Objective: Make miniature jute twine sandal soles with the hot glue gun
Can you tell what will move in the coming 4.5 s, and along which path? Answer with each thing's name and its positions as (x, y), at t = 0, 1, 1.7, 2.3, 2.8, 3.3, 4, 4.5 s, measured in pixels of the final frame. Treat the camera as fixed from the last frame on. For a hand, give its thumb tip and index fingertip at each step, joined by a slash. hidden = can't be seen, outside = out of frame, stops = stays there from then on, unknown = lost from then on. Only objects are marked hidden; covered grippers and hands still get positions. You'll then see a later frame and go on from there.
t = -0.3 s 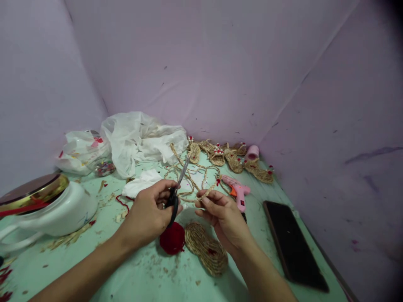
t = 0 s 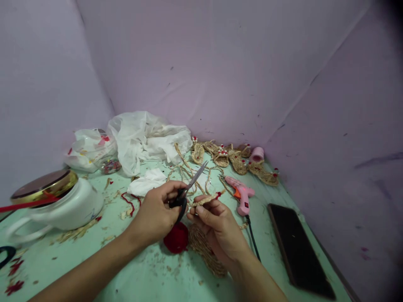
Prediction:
black-handled scissors: (186, 191) (184, 193) (189, 208) (182, 197) (187, 212) (178, 192) (134, 183) (134, 177)
braided jute twine strand: (202, 202) (206, 202) (211, 208) (211, 203) (212, 207) (210, 200) (210, 199) (201, 204)
left hand: (188, 206)/(188, 189) (176, 215)/(184, 194) (171, 223)/(189, 200) (168, 215)/(187, 193) (165, 224)/(189, 203) (164, 208)/(182, 187) (132, 182)/(129, 186) (137, 179)/(139, 189)
right hand: (197, 207)/(198, 199) (204, 208)/(201, 202) (208, 212)/(205, 206) (208, 208)/(207, 204) (207, 219)/(204, 213) (210, 207)/(203, 198) (212, 208)/(205, 197) (205, 212)/(200, 202)

